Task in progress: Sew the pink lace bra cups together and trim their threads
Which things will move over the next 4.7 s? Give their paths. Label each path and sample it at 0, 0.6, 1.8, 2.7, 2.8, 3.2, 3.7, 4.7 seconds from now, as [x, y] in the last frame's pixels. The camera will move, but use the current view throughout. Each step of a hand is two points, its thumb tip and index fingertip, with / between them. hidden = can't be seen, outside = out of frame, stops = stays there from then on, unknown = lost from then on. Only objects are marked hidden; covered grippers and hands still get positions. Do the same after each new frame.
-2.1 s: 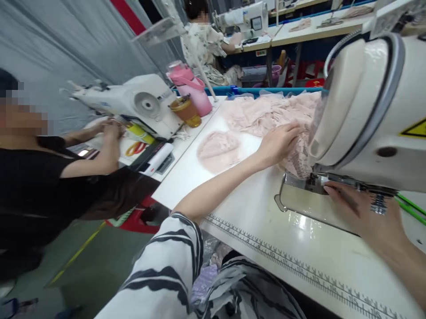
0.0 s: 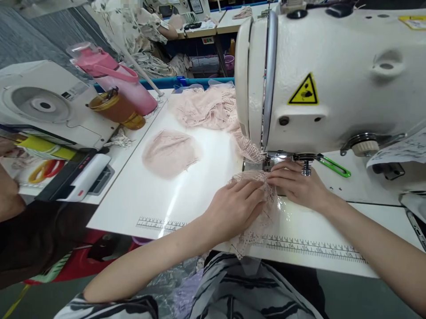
pink lace bra cup: [252, 213] [243, 188] [241, 185] [251, 171] [248, 171] [247, 166] [240, 166] [241, 162]
left hand: [239, 205]/[238, 195] [234, 182]/[240, 165] [232, 178]/[239, 163] [209, 186]/[211, 180] [218, 186]/[216, 178] [223, 169]/[219, 183] [231, 181]/[240, 170] [222, 176]/[237, 166]
right hand: [253, 176]/[238, 181] [253, 170]/[238, 168] [250, 168]/[241, 167] [245, 180]/[242, 181] [245, 180]/[242, 182] unknown

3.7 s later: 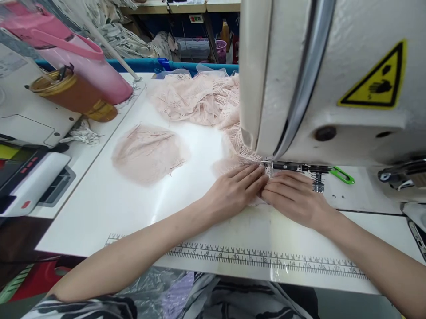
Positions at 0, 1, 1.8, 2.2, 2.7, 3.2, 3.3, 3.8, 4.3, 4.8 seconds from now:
pink lace bra cup: [241, 175] [241, 170] [239, 170] [239, 170] [236, 167] [238, 163] [237, 163] [239, 164] [237, 166] [236, 168]
left hand: [229, 189]/[239, 176] [218, 183]/[236, 171] [227, 187]/[235, 170] [226, 188]/[235, 171] [229, 186]/[238, 170] [225, 187]/[236, 176] [223, 186]/[236, 175] [221, 183]/[230, 173] [228, 188]/[231, 172] [229, 187]/[232, 172]
right hand: [243, 190]/[232, 196] [238, 190]/[229, 190] [242, 184]/[234, 187] [251, 179]/[242, 181] [251, 174]/[244, 179] [247, 178]/[236, 180] [246, 181]/[233, 182] [242, 183]/[232, 182] [235, 185]/[234, 182] [240, 184]/[234, 184]

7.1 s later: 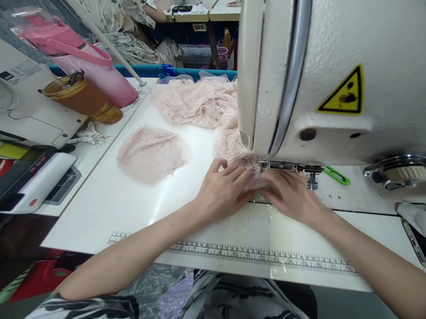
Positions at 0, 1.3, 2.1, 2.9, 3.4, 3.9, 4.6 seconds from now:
left hand: [226, 183]/[223, 178] [228, 200]/[234, 180] [221, 198]/[235, 176] [222, 193]/[235, 172] [223, 194]/[235, 173] [227, 194]/[235, 173] [226, 194]/[236, 172]
right hand: [236, 185]/[232, 177] [238, 200]/[228, 203] [228, 203]/[225, 206] [229, 200]/[226, 202] [231, 200]/[227, 202] [236, 198]/[229, 199] [245, 189]/[235, 193]

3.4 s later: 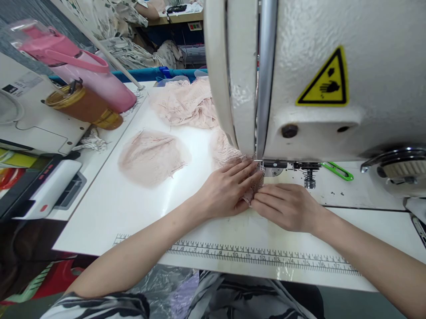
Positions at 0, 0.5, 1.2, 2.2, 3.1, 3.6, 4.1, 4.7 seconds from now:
pink lace bra cup: [234, 160] [234, 159] [233, 157] [232, 152] [232, 149] stops
left hand: [222, 193]/[234, 171] [226, 194]/[234, 171] [226, 193]/[235, 170] [227, 188]/[230, 181] [222, 180]/[226, 173] [227, 184]/[232, 172] [231, 186]/[234, 171] [229, 182]/[231, 168]
right hand: [229, 199]/[226, 202] [235, 197]/[228, 199] [244, 187]/[234, 192] [242, 187]/[232, 189] [240, 179]/[228, 183] [247, 175]/[237, 175] [242, 169]/[238, 171] [241, 181]/[237, 174]

